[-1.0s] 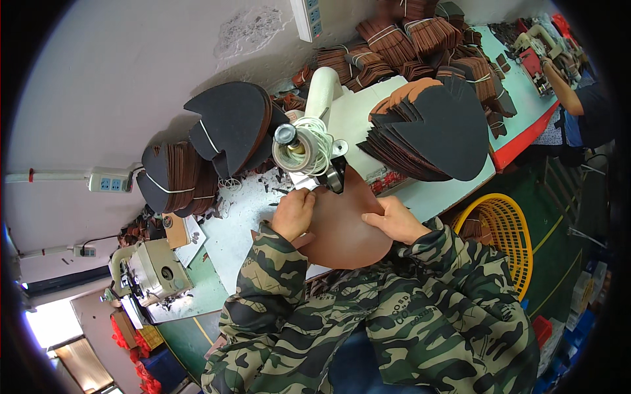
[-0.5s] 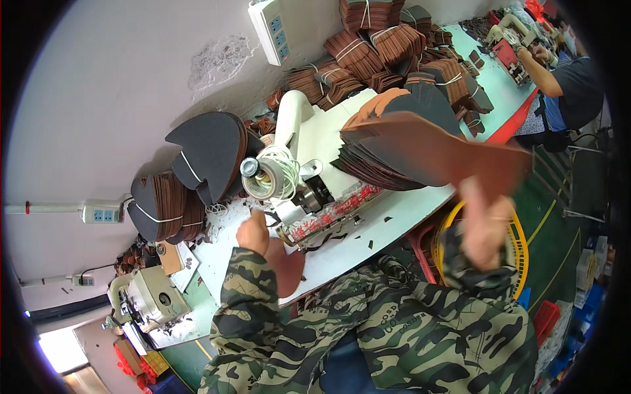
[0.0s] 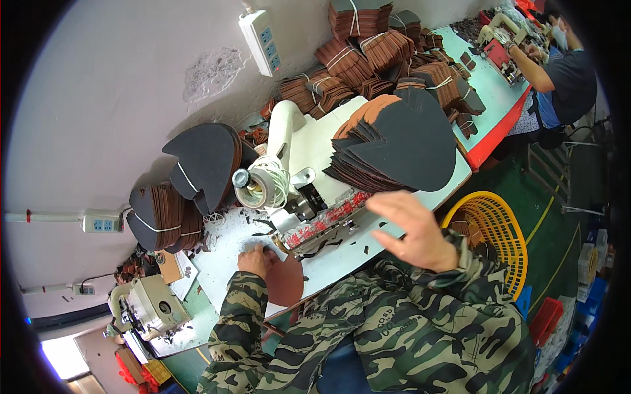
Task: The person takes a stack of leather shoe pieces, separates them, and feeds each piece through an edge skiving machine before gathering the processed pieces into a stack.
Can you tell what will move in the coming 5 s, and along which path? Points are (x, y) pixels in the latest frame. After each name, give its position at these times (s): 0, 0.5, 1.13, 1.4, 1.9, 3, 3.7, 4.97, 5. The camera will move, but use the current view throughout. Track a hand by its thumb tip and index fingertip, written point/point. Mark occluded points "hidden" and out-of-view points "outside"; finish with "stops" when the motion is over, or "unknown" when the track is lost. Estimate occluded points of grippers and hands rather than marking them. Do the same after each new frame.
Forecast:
brown and black leather shoe piece: (283, 279) (330, 251) (327, 244) (325, 248) (415, 144) hidden hidden hidden hidden
loose stack of black leather shoe pieces: (389, 148) (389, 148) (389, 148) (389, 148) (389, 148) (405, 183) (357, 185) (344, 304) (343, 304)
left hand: (271, 263)/(262, 251) (302, 241)/(306, 239) (292, 222)/(294, 226) (295, 213)/(294, 219) (333, 214)/(337, 211) (418, 228)/(423, 207) (309, 207)/(314, 193) (226, 219)/(222, 214) (226, 218)/(223, 215)
right hand: (380, 232)/(377, 202) (352, 251)/(346, 243) (341, 229)/(336, 225) (344, 260)/(339, 263) (450, 154)/(456, 120) (414, 216)/(409, 191) (405, 183)/(392, 173) (366, 306)/(369, 288) (364, 307)/(367, 288)

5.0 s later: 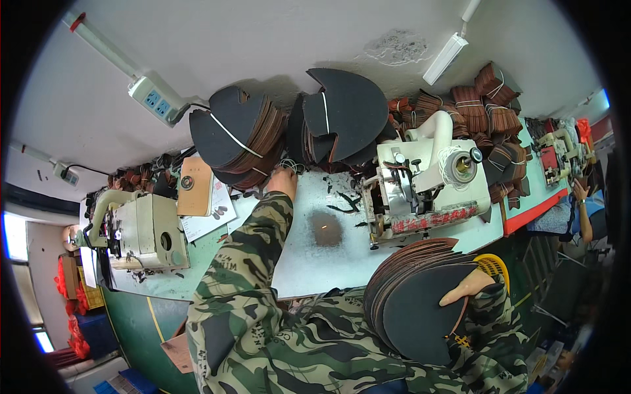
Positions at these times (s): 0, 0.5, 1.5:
thin white tying string: (289, 165) (282, 184) (300, 190)
left hand: (292, 178)/(289, 173) (275, 183)/(273, 182) (297, 187)/(296, 184)

